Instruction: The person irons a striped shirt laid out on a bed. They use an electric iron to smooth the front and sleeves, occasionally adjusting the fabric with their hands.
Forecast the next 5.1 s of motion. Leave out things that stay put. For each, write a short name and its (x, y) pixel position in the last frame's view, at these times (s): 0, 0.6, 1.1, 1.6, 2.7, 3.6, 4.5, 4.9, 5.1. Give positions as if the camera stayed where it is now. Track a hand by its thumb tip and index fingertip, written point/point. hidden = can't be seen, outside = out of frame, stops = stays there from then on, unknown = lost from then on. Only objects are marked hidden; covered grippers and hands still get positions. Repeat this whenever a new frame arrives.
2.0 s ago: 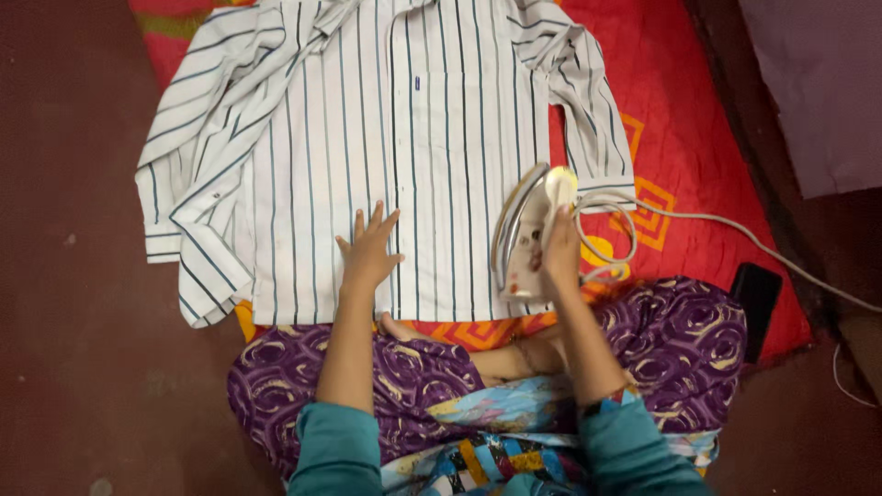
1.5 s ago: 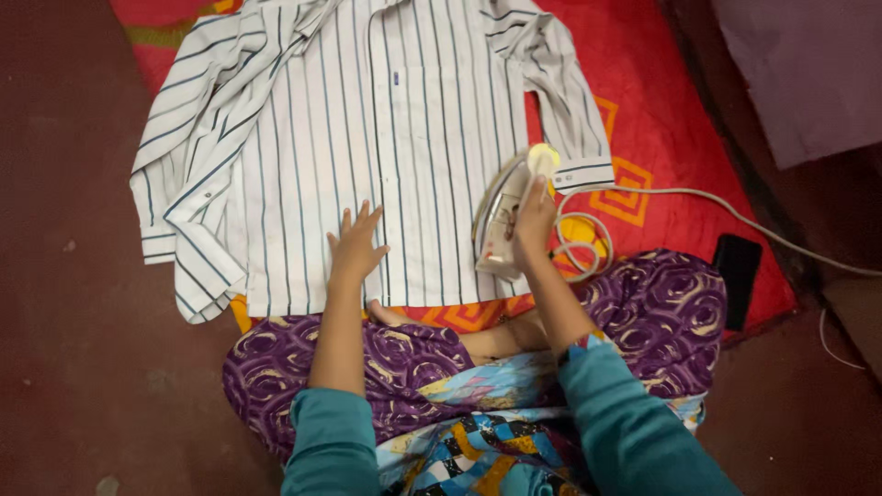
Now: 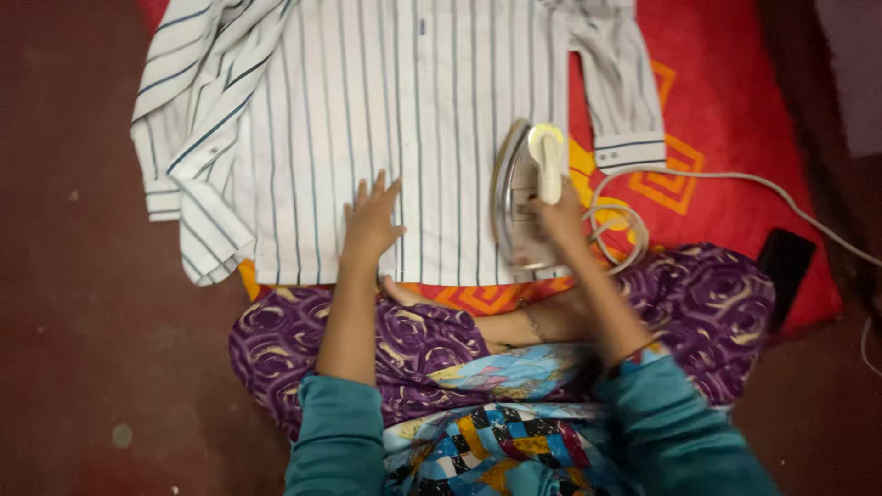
cream and chrome electric iron: (532, 193) (505, 151) (499, 259) (474, 272) (474, 243) (472, 174) (515, 196) (496, 70) (510, 113)
left hand: (402, 233)/(399, 176) (370, 213)/(391, 168) (353, 202)/(347, 163) (351, 199)/(348, 169) (366, 196)/(366, 180) (424, 256)/(418, 241) (422, 227)/(437, 177) (424, 237)/(429, 169) (430, 247)/(428, 169)
right hand: (529, 204)/(542, 180) (508, 157)/(509, 147) (532, 276)/(524, 263) (513, 288)/(493, 271) (488, 252)/(488, 237) (485, 169)/(494, 162) (525, 183)/(537, 187) (521, 46)/(521, 46) (535, 89)/(525, 100)

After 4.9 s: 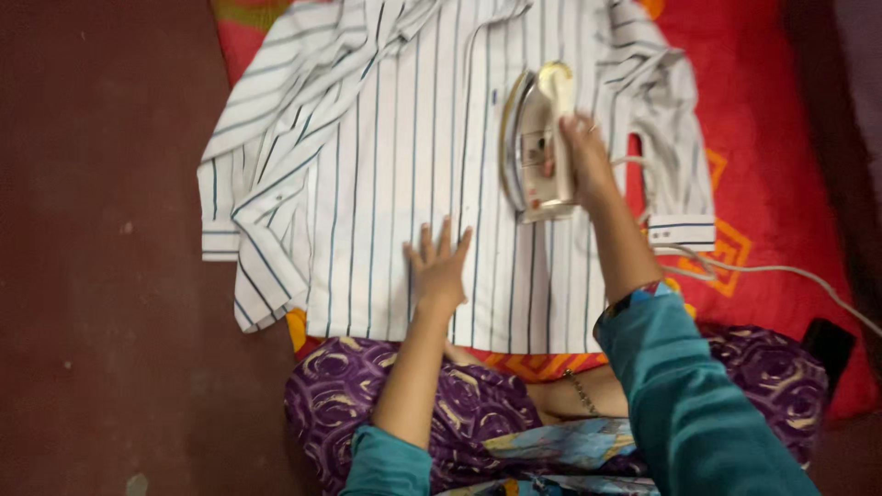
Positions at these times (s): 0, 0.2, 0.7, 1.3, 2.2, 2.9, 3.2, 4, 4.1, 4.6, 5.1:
cream and chrome electric iron: (540, 145) (551, 184) (570, 266) (586, 118) (612, 236) (611, 223) (601, 277) (537, 113) (541, 120) (537, 250) (521, 121)
left hand: (458, 295)/(467, 229) (464, 306)/(468, 230) (454, 301)/(467, 239) (464, 311)/(469, 231) (454, 303)/(468, 228) (452, 304)/(468, 231) (459, 299)/(466, 230) (458, 264)/(461, 223) (453, 262)/(459, 222) (460, 262)/(463, 234) (464, 268)/(468, 232)
right hand: (567, 126)/(564, 126) (577, 166)/(567, 174) (596, 251)/(606, 230) (614, 81)/(618, 72) (644, 220)/(651, 208) (647, 205)/(643, 202) (630, 261)/(622, 258) (561, 78)/(554, 85) (564, 85)/(556, 96) (565, 234)/(557, 233) (549, 90)/(550, 90)

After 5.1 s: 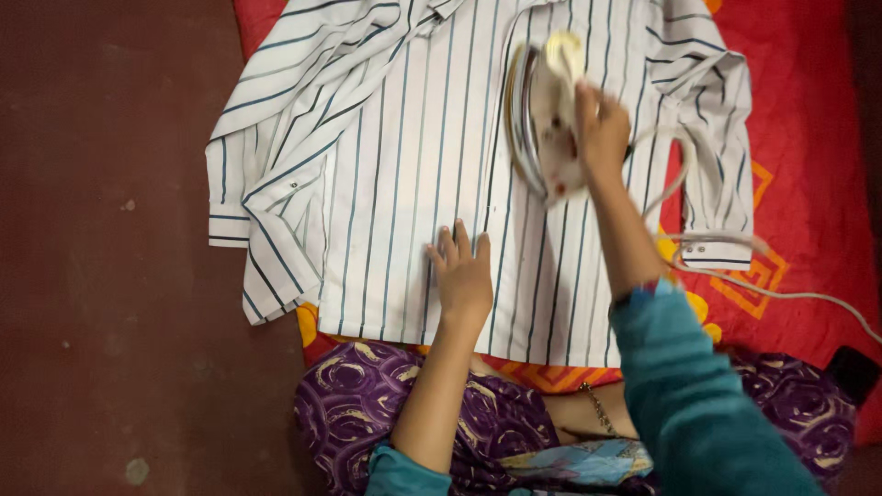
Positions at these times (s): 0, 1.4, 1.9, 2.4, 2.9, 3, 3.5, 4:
cream and chrome electric iron: (550, 118) (541, 204) (537, 81) (566, 209) (567, 204) (564, 168) (578, 62) (585, 217)
left hand: (475, 273)/(481, 234) (457, 245)/(462, 227) (469, 241)/(475, 219) (464, 246)/(470, 226) (495, 258)/(485, 224) (490, 258)/(481, 224) stops
right hand: (585, 87)/(585, 86) (573, 185)/(567, 187) (575, 26)/(568, 42) (601, 192)/(602, 189) (595, 180)/(603, 164) (595, 144)/(600, 129) (611, 12)/(612, 13) (615, 199)/(620, 189)

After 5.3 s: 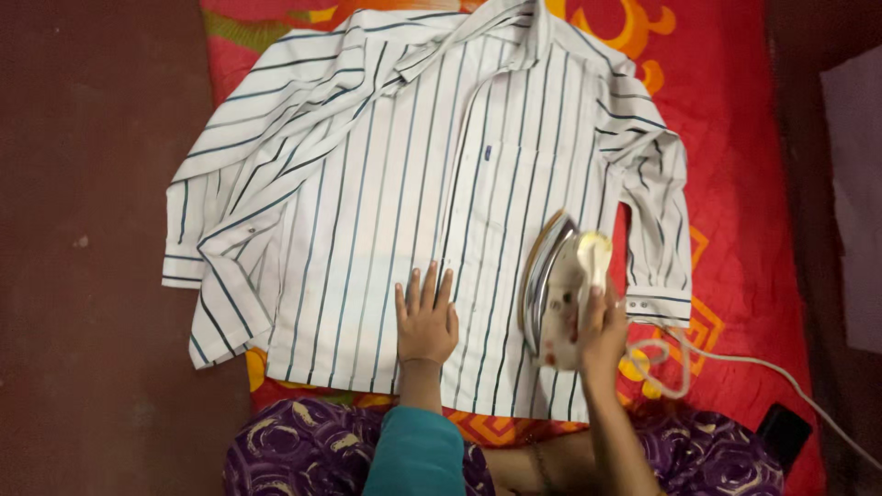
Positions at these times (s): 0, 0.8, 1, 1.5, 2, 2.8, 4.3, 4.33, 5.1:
cream and chrome electric iron: (566, 291) (582, 137) (579, 174) (580, 304) (598, 244) (558, 245) (507, 166) (506, 159) (532, 338)
right hand: (598, 288)/(598, 274) (615, 103)/(621, 90) (614, 146)/(618, 137) (615, 303)/(618, 292) (634, 228)/(618, 236) (590, 230)/(594, 224) (533, 136)/(524, 159) (531, 125)/(522, 148) (560, 334)/(559, 334)

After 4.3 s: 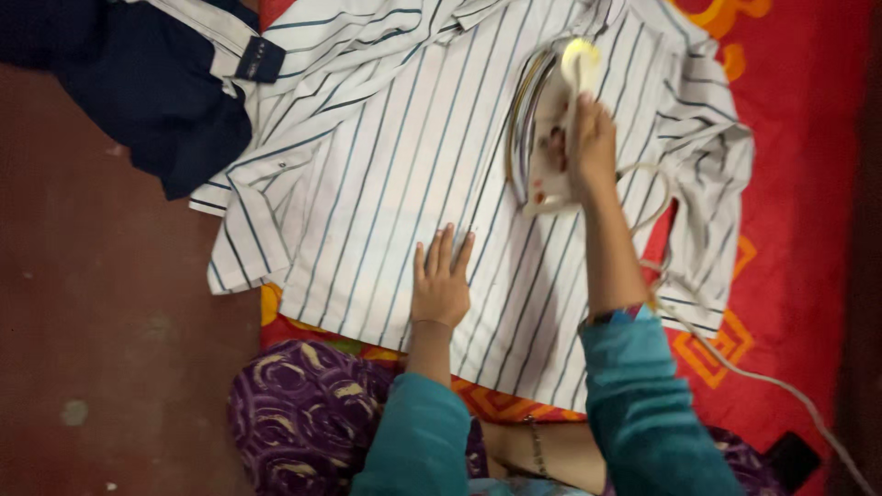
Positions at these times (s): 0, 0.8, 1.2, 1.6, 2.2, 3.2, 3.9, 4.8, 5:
cream and chrome electric iron: (553, 130) (542, 321) (541, 246) (520, 279) (504, 273) (498, 304) (553, 271) (609, 287) (641, 248)
left hand: (460, 275)/(469, 233) (458, 269)/(459, 232) (450, 269)/(451, 233) (437, 247)/(448, 225) (441, 248)/(451, 222) (444, 249)/(455, 227) (467, 278)/(468, 242) stops
right hand: (589, 95)/(572, 120) (572, 323)/(570, 323) (574, 233)/(566, 237) (550, 267)/(539, 272) (534, 258)/(522, 263) (527, 292)/(519, 299) (586, 258)/(581, 269) (651, 275)/(638, 285) (687, 227)/(665, 245)

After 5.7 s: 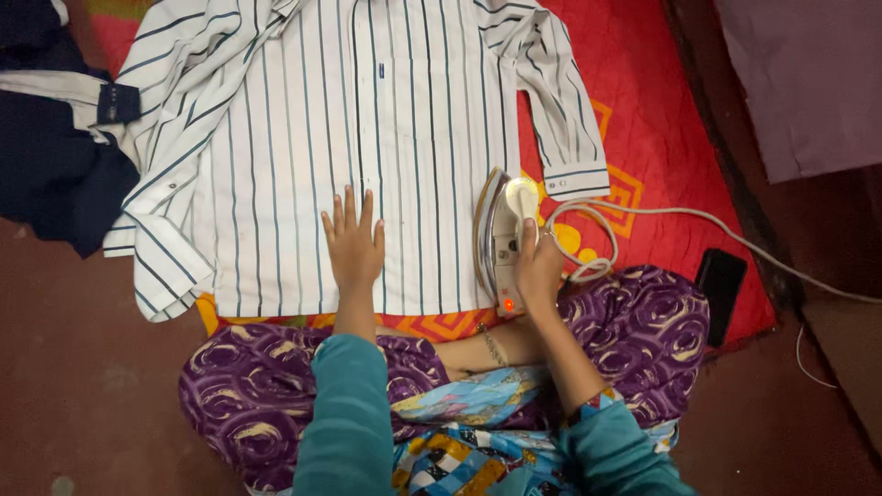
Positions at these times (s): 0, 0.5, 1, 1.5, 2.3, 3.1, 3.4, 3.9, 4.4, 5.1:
cream and chrome electric iron: (507, 241) (508, 128) (505, 138) (477, 256) (425, 145) (387, 191) (385, 162) (387, 259) (388, 231) (419, 263)
left hand: (381, 220)/(369, 190) (382, 221)/(370, 193) (378, 220)/(367, 190) (362, 213)/(351, 191) (345, 232)/(335, 230) (332, 233)/(327, 232) (330, 227)/(322, 229) (302, 211)/(301, 216) (302, 212)/(304, 218) (336, 230)/(328, 216)
right hand: (531, 219)/(528, 231) (526, 90)/(528, 116) (520, 107)/(523, 133) (495, 234)/(491, 254) (442, 103)/(434, 130) (400, 159)/(403, 184) (393, 122)/(397, 151) (406, 231)/(402, 251) (407, 207)/(405, 231) (434, 242)/(444, 257)

